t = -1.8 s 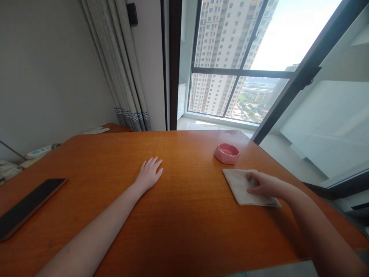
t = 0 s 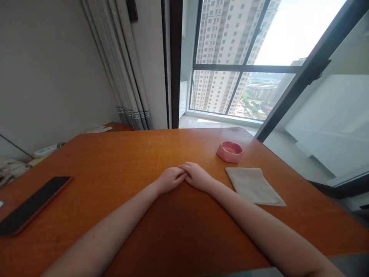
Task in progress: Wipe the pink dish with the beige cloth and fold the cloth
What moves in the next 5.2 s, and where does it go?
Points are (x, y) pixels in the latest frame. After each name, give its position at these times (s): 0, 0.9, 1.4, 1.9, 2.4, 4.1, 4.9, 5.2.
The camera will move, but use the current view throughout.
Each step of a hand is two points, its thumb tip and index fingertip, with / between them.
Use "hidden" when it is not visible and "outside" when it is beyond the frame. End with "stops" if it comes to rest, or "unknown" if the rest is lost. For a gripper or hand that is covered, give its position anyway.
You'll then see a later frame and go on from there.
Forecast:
pink faceted dish: (230, 152) (209, 152) (172, 160) (125, 153) (116, 155) stops
beige cloth: (254, 186) (254, 186) (254, 186) (247, 187) (237, 182) hidden (97, 193) (97, 193)
left hand: (186, 175)/(189, 178) (183, 172)/(189, 162) (170, 174)/(167, 171) (132, 160)/(126, 159) (126, 160)/(120, 161) unknown
right hand: (185, 175)/(178, 171) (207, 161)/(209, 162) (189, 179)/(184, 166) (231, 168)/(231, 167) (229, 173)/(227, 174) (193, 162)/(192, 160) (182, 168)/(174, 162) (182, 168)/(175, 162)

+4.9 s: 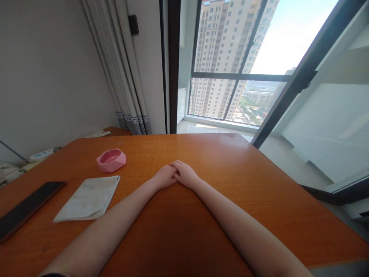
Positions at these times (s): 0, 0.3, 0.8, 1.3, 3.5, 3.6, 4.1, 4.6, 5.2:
pink faceted dish: (112, 160) (112, 160) (117, 159) (122, 157) (176, 161) (176, 161) (176, 161) (176, 161) (173, 158)
beige cloth: (90, 198) (90, 198) (90, 198) (90, 198) hidden (99, 196) (167, 179) (184, 141) (177, 161)
left hand: (177, 177)/(181, 173) (177, 177)/(181, 174) (130, 149)/(123, 140) (128, 164)/(123, 163) unknown
right hand: (175, 173)/(168, 167) (176, 173)/(169, 167) (181, 162)/(181, 150) (180, 162)/(178, 153) (181, 160)/(179, 161) (181, 160)/(179, 160) (165, 178)/(158, 166) (185, 146)/(181, 144) (169, 169)/(171, 167)

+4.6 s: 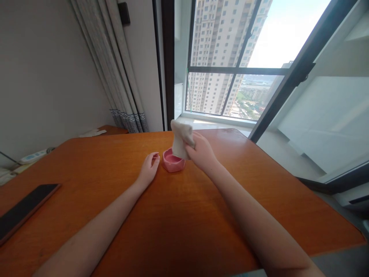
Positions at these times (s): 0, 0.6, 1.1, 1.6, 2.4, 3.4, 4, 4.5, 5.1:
pink faceted dish: (174, 161) (171, 157) (169, 157) stops
beige cloth: (182, 138) (176, 159) (174, 163) (172, 166) (175, 162) (174, 162) (171, 165) (171, 166) (173, 167)
right hand: (183, 143)/(180, 142) (168, 168)/(170, 165) (167, 172)/(168, 171) (166, 174)/(166, 172) (168, 167)/(168, 169) (169, 168)/(168, 168) (167, 170)/(166, 169) stops

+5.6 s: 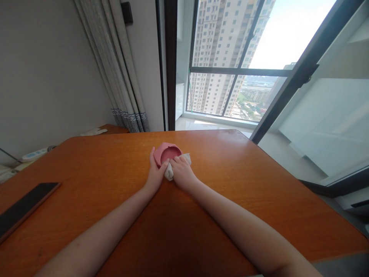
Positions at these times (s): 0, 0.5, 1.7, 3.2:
left hand: (167, 161)/(154, 148) (162, 158)/(152, 149) (166, 160)/(160, 152) (162, 158)/(158, 141)

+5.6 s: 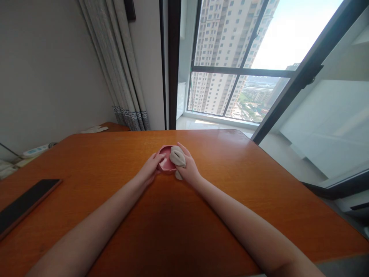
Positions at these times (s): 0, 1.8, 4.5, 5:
beige cloth: (178, 159) (174, 155) hidden (183, 153)

